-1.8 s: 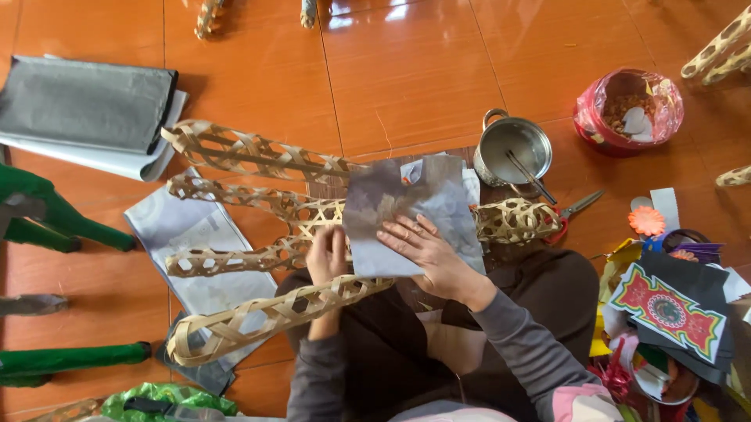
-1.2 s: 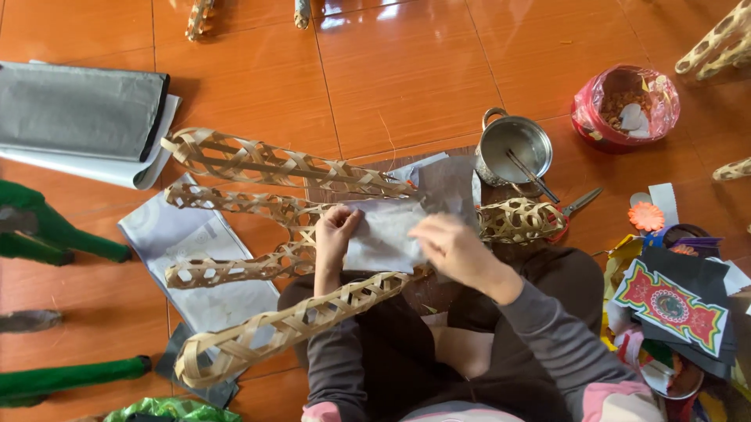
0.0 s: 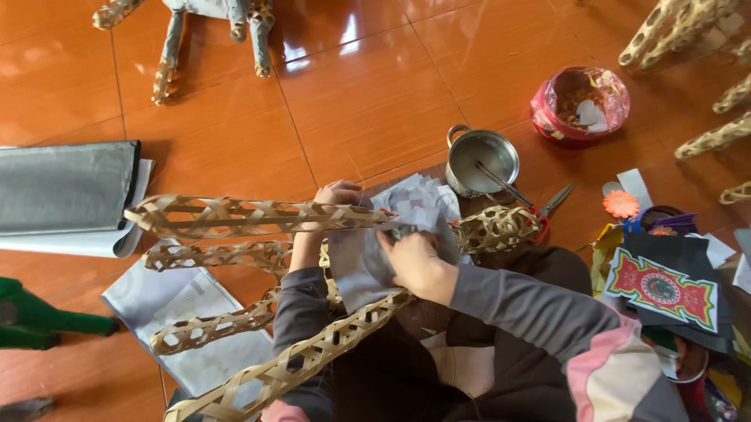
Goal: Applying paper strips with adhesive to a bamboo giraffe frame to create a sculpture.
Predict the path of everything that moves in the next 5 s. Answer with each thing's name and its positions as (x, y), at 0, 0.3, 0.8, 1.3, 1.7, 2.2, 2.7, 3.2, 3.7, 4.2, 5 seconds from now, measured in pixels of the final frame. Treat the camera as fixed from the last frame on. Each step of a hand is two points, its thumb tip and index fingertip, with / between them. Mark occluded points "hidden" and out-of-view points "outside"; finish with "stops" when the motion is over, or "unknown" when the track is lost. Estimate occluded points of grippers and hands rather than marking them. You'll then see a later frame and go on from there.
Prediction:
woven bamboo giraffe frame: (329, 256) (307, 260) (320, 274) (319, 260) (324, 255) (327, 257) (327, 252) (322, 258) stops
grey paper sheet: (375, 258) (381, 253) (389, 251) (390, 254) (376, 235) (382, 223) (393, 214) (395, 223) (393, 234) (396, 235) (408, 233)
left hand: (362, 218)/(361, 205) (362, 235)/(349, 209) (378, 267)/(369, 240) (375, 233)/(374, 231) (338, 289)/(336, 300) (379, 274)/(378, 250) (386, 266)/(384, 247) (387, 278)/(391, 250) (385, 283)/(391, 256) (388, 293)/(397, 266) (371, 234)/(367, 212)
right hand: (396, 281)/(383, 235) (387, 277)/(386, 240) (395, 284)/(385, 234) (396, 284)/(382, 228) (388, 237)/(380, 210) (383, 220)/(376, 198) (419, 189)/(433, 159) (425, 187)/(438, 192) (439, 207)/(449, 211) (437, 209)/(444, 217) (435, 212)/(446, 219)

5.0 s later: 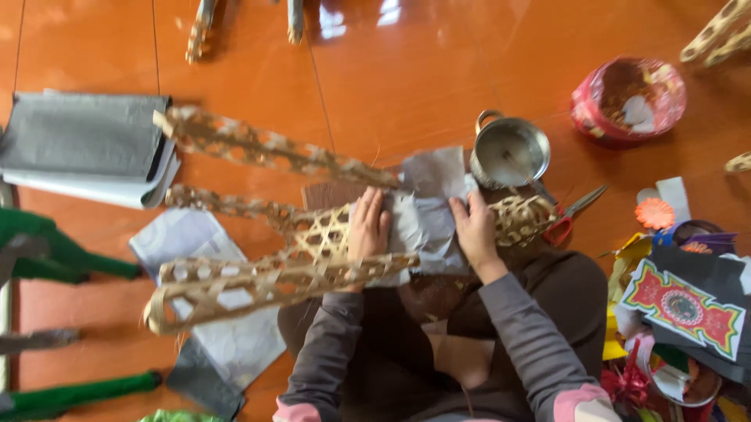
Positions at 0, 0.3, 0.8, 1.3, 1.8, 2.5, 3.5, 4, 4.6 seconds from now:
woven bamboo giraffe frame: (334, 234) (330, 231) (326, 229) (327, 241) (328, 236) (322, 238) (319, 259) (336, 253) (353, 250)
grey paper sheet: (422, 217) (423, 216) (414, 233) (415, 242) (408, 250) (419, 250) (354, 251) (371, 247) (390, 236)
left hand: (385, 214)/(383, 192) (394, 209)/(396, 196) (436, 210)/(418, 211) (436, 214)/(419, 212) (424, 214)/(410, 203) (442, 208)/(420, 206) (321, 261)/(332, 216) (351, 251)/(340, 224) (377, 223)/(373, 196)
right hand: (453, 199)/(463, 207) (452, 202)/(461, 213) (453, 212)/(465, 222) (461, 219)/(466, 203) (418, 225)/(414, 190) (468, 190)/(452, 184) (440, 306)/(441, 300) (463, 288)/(467, 291) (466, 257)/(477, 276)

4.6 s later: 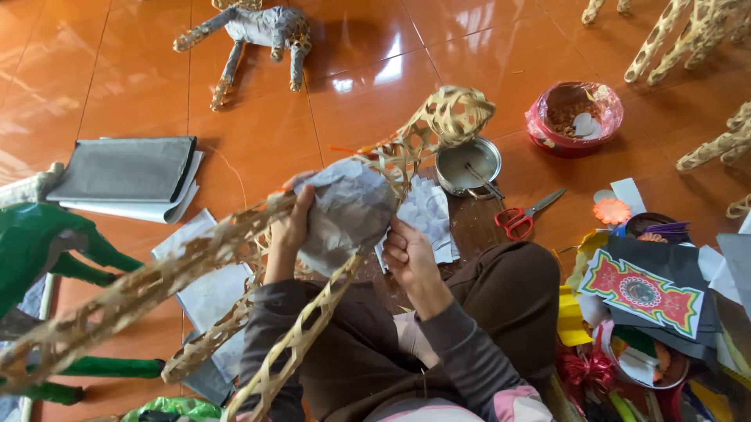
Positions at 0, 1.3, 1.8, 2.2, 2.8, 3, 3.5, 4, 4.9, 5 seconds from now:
woven bamboo giraffe frame: (323, 234) (339, 234) (275, 135) (327, 207) (281, 158) stops
grey paper sheet: (345, 213) (325, 175) (199, 106) (283, 199) (249, 163) stops
grey paper sheet: (425, 218) (425, 218) (425, 218) (425, 218) (425, 218) (425, 218) (417, 225) (414, 226) stops
metal glue tongs: (483, 181) (483, 181) (483, 181) (483, 181) (483, 181) (483, 181) (474, 177) (457, 187) (376, 197) (378, 199)
left hand: (312, 182)/(317, 170) (257, 146)/(292, 140) (167, 141)/(192, 111) (258, 201)/(264, 198) (263, 216)/(263, 219) (279, 216)/(283, 221) (408, 258)/(394, 256) (389, 253)/(382, 245) (393, 256)/(396, 258) (390, 250)/(394, 255)
right hand: (392, 215)/(400, 229) (361, 188)/(386, 148) (396, 226)/(391, 197) (395, 272)/(387, 273) (319, 214)/(324, 211) (380, 229)/(377, 230) (481, 200)/(481, 195) (466, 214)/(459, 210) (396, 226)/(391, 211) (395, 229)/(396, 219)

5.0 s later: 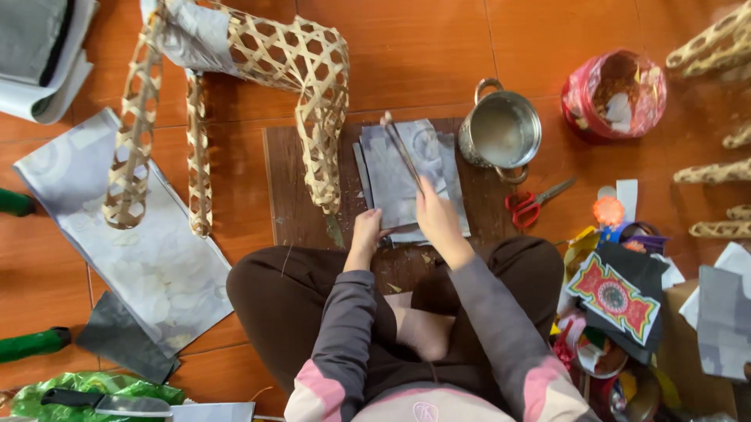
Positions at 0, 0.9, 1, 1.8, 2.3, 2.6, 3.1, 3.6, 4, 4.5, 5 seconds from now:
grey paper sheet: (401, 176) (397, 176) (392, 175) (404, 175) (400, 174) (391, 170) (401, 177) (405, 181) (405, 185) (403, 193) (398, 186)
metal glue tongs: (404, 152) (426, 171) (423, 152) (490, 174) (424, 231) (409, 164) (392, 172) (492, 137) (508, 153) stops
left hand: (383, 206)/(382, 209) (390, 227)/(390, 221) (387, 227)/(386, 223) (383, 208)/(384, 212) (381, 212)/(384, 214) (381, 213)/(384, 216) (381, 223)/(382, 225) (384, 224)/(383, 226) (389, 229)/(392, 234) stops
right hand: (418, 198)/(418, 182) (439, 216)/(442, 196) (441, 195)/(442, 174) (498, 215)/(487, 207) (445, 271)/(441, 248) (426, 212)/(419, 187) (426, 219)/(415, 189) (492, 185)/(496, 180) (425, 157)/(427, 151) (365, 130)/(378, 113) (401, 117)/(414, 99)

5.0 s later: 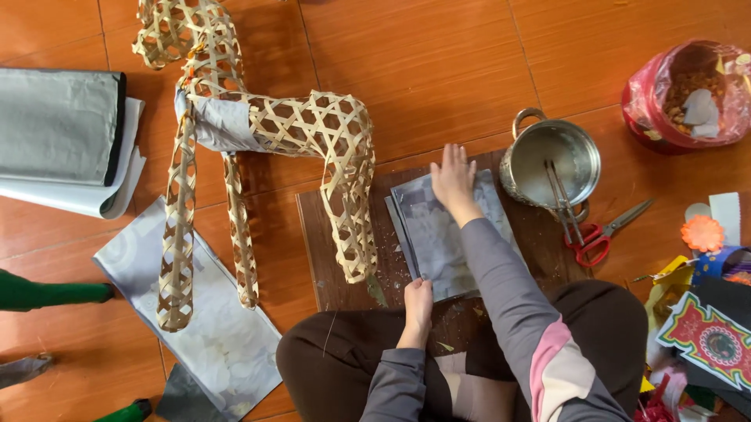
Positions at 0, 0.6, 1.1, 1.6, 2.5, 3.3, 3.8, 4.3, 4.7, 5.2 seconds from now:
woven bamboo giraffe frame: (271, 124) (271, 124) (271, 124) (271, 124) (294, 152) (270, 143) (270, 143) (270, 143) (270, 142) (260, 136)
grey paper sheet: (437, 234) (434, 238) (447, 231) (476, 293) outside (338, 237) (347, 221) (334, 221) (334, 215) (341, 191)
left hand: (428, 286)/(433, 293) (430, 281)/(437, 286) (438, 273)/(442, 271) (423, 286)/(423, 274) (384, 246)/(381, 239) (303, 221)/(305, 220) (322, 212)/(319, 210) (327, 212)/(323, 211) (304, 203)/(293, 182) (322, 199)/(318, 180)
right hand: (431, 165)/(443, 144) (406, 170)/(401, 141) (425, 222)/(415, 208) (501, 302)/(499, 296) (568, 408)/(559, 416) (346, 154)/(355, 152) (349, 138)/(361, 136) (321, 202)/(352, 163) (322, 200)/(371, 160) (337, 190)/(378, 173)

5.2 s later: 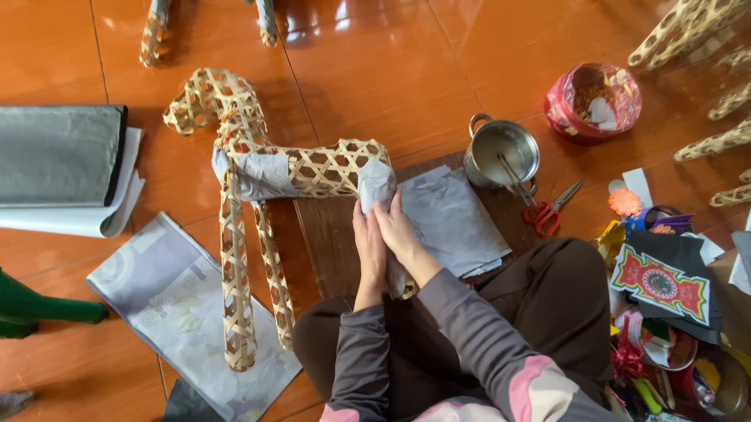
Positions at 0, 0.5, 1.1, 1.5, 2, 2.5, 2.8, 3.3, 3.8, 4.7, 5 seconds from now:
grey paper sheet: (453, 220) (453, 220) (453, 220) (453, 220) (453, 220) (453, 220) (468, 220) (475, 226) (459, 233) (447, 225) (447, 223)
left hand: (371, 211)/(359, 199) (390, 206)/(372, 198) (394, 202)/(374, 194) (397, 208)/(377, 201) (378, 218)/(383, 218) (386, 209)/(365, 195) (382, 212)/(364, 202) (467, 256)/(453, 246) (438, 252)/(444, 266) (432, 252)/(430, 252) (432, 251)/(426, 246)
right hand: (372, 205)/(397, 189) (383, 244)/(385, 222) (399, 175)/(410, 158) (412, 219)/(413, 220) (388, 244)/(385, 228) (451, 243)/(454, 217) (459, 250)/(460, 227) (453, 252)/(455, 231) (534, 195)/(541, 184) (541, 222)/(530, 221) (532, 227)/(527, 223)

